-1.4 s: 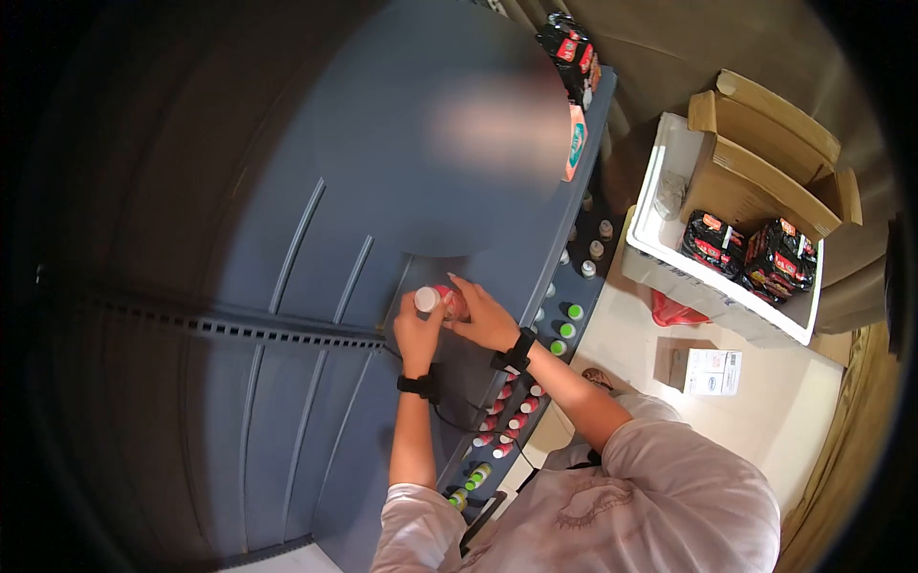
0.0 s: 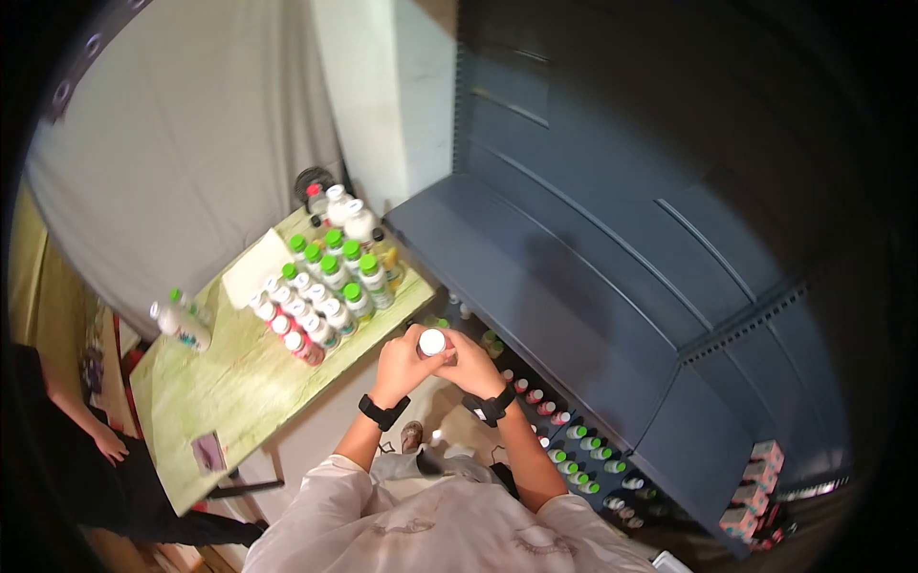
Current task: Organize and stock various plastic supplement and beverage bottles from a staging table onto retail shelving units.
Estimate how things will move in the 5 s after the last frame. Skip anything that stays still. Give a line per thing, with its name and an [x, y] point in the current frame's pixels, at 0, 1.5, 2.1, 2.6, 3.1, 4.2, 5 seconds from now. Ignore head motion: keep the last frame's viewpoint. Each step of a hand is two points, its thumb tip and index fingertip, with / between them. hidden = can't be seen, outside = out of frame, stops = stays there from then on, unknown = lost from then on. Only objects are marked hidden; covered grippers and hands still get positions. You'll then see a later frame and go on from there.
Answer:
pink bottle with white cap: [435, 345] [291, 362] stops
left hand: [451, 352]/[430, 336] [289, 362]/[274, 353] [308, 331]/[298, 319] [491, 339]/[495, 332] [651, 428]/[658, 424] [693, 495]/[696, 493] [443, 422]/[446, 416]
right hand: [432, 367]/[437, 330] [307, 390]/[301, 362] [360, 353]/[364, 338] [539, 354]/[548, 343] [682, 430]/[684, 424] [726, 492]/[726, 488] [569, 407]/[569, 400]

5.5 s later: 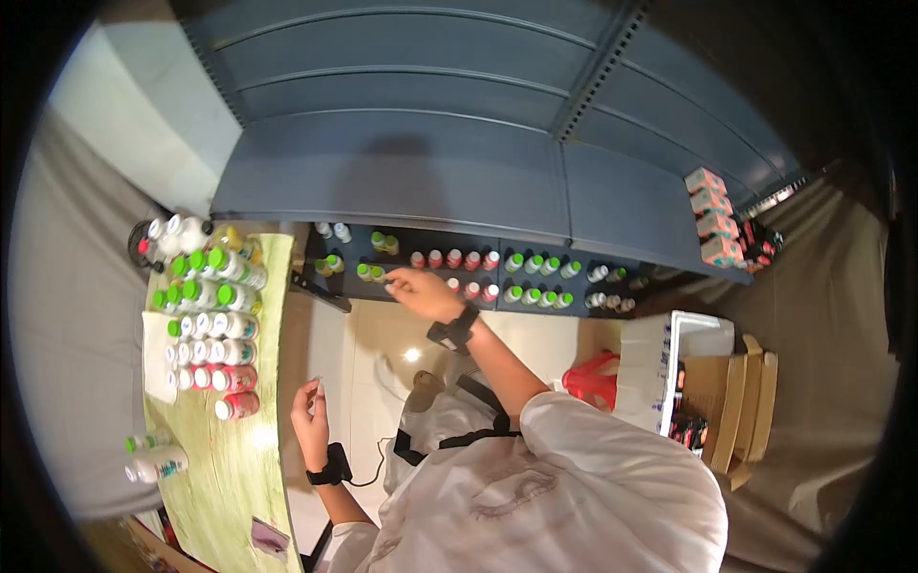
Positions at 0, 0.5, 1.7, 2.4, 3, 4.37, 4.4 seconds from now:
left hand: [318, 391]/[318, 383] [285, 421]/[284, 412] [280, 391]/[276, 386] [270, 362]/[264, 359] [258, 403]/[254, 401] [222, 407]/[212, 403] [221, 405]/[212, 402]
right hand: [388, 289]/[387, 277] [423, 243]/[423, 232] [417, 211]/[411, 201] [367, 173]/[359, 166] [323, 203]/[315, 197] [210, 282]/[211, 270] [210, 281]/[212, 269]

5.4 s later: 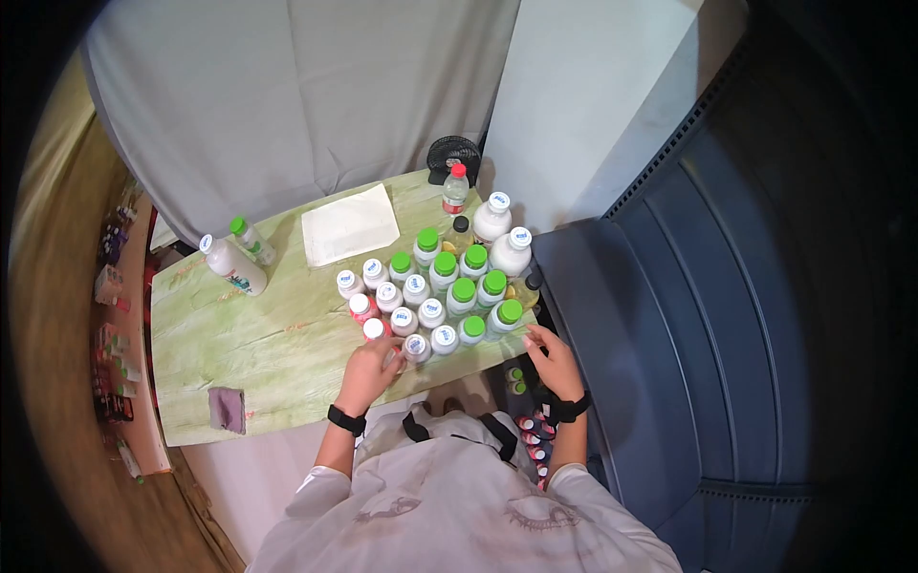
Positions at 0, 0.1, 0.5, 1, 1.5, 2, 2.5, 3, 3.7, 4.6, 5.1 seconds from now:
white bottle with teal label: [416, 348] [416, 348] [416, 348] [416, 348] [416, 348] [416, 348] [421, 346] [422, 351] [444, 371] [594, 381] [611, 370]
left hand: [401, 360]/[399, 341] [414, 359]/[413, 342] [482, 337]/[486, 315] [499, 343]/[499, 310] [468, 356]/[468, 327] [440, 368]/[440, 339] [414, 367]/[409, 340] [406, 372]/[403, 348] [430, 383]/[429, 361] [580, 398]/[593, 357] [602, 386]/[609, 353]
right hand: [526, 342]/[529, 325] [529, 341]/[533, 323] [509, 327]/[518, 299] [501, 333]/[515, 296] [480, 348]/[483, 318] [462, 345]/[464, 317] [427, 352]/[421, 328] [418, 360]/[405, 340] [439, 381]/[433, 358] [602, 383]/[618, 377] [620, 370]/[635, 364]

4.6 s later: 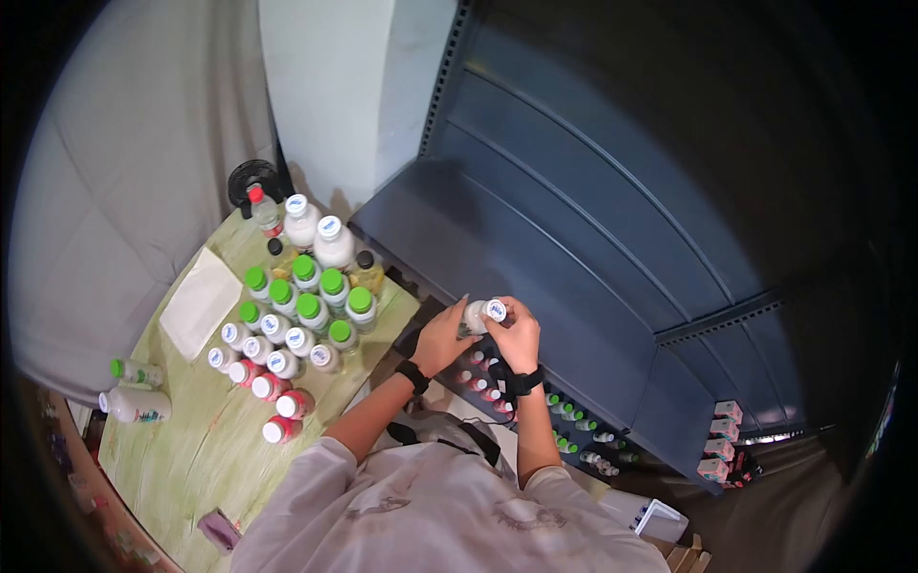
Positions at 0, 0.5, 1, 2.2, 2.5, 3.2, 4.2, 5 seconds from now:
white bottle with teal label: [482, 315] [495, 294] [448, 257] [385, 202] stops
left hand: [476, 338]/[464, 294] [492, 315]/[481, 282] [451, 278]/[430, 247] [419, 267]/[389, 236] [423, 272]/[393, 240] [335, 298]/[327, 282] [339, 365]/[307, 348] [337, 372]/[313, 359]
right hand: [485, 315]/[498, 301] [497, 293]/[510, 278] [451, 265]/[452, 231] [380, 211]/[387, 175] [380, 209]/[386, 173] [382, 211]/[385, 174] [339, 352]/[324, 332] [338, 374]/[313, 355]

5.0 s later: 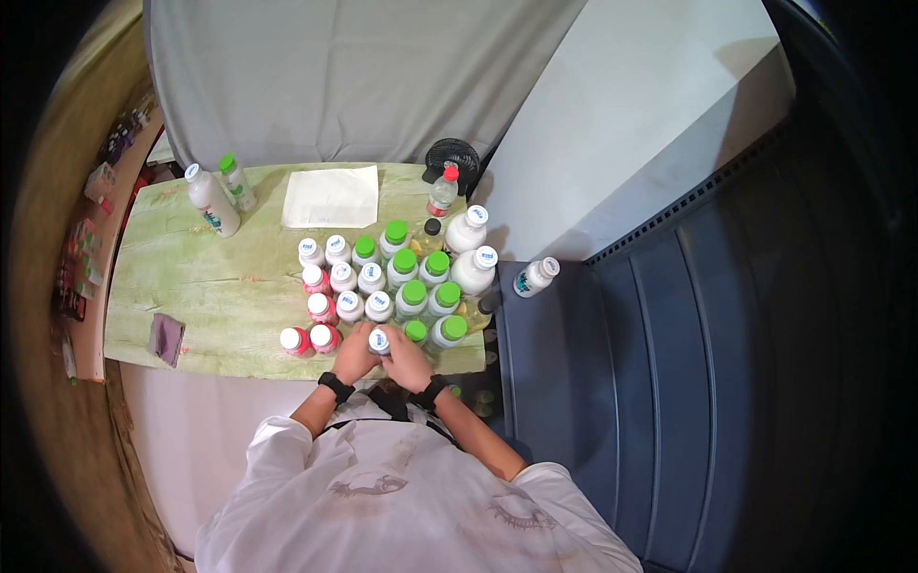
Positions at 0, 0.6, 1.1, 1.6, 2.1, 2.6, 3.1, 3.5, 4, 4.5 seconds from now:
white bottle with teal label: [535, 278] [535, 278] [535, 278] [535, 278] [535, 278] [535, 278] [537, 276] [559, 280] [573, 279] [576, 276]
white bottle with teal label: [379, 342] [382, 341] [380, 327] [400, 311] [425, 314] [501, 329] [499, 353] [508, 361] [505, 362] [497, 352]
left hand: [382, 354]/[376, 328] [386, 359]/[379, 327] [390, 349]/[378, 315] [403, 327]/[400, 291] [432, 328]/[431, 291] [508, 353]/[498, 316] [504, 376]/[497, 340] [514, 382]/[508, 349] [514, 383]/[506, 350] [505, 376]/[497, 335]
right hand: [383, 357]/[380, 326] [405, 343]/[406, 318] [412, 335]/[410, 307] [410, 346]/[416, 297] [439, 345]/[451, 296] [537, 290]/[562, 273] [528, 277]/[558, 258] [552, 280]/[581, 261] [567, 283]/[595, 263] [575, 280]/[605, 263]

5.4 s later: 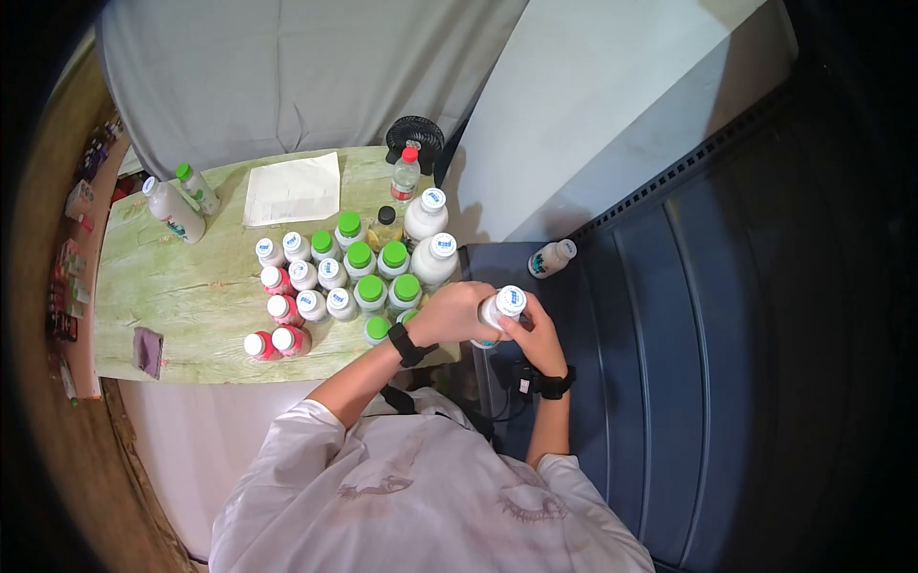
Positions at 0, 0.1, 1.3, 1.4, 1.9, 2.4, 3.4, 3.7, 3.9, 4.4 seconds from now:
white bottle with teal label: [496, 315] [498, 312] [504, 272] [502, 271] [504, 261] stops
left hand: [498, 335]/[496, 301] [501, 331]/[499, 296] [498, 321]/[488, 285] [497, 318]/[488, 283] [503, 308]/[495, 270] [505, 303]/[496, 267] [503, 306]/[496, 273] [505, 306]/[497, 272] [505, 312]/[501, 276] [442, 325]/[452, 303]
right hand: [499, 320]/[503, 296] [501, 316]/[505, 292] [498, 267]/[520, 260] [495, 266]/[518, 260] [498, 268]/[517, 252] [500, 266]/[519, 249] [540, 260]/[568, 251] [540, 259]/[570, 251] [546, 260]/[582, 250] [524, 257]/[555, 231]

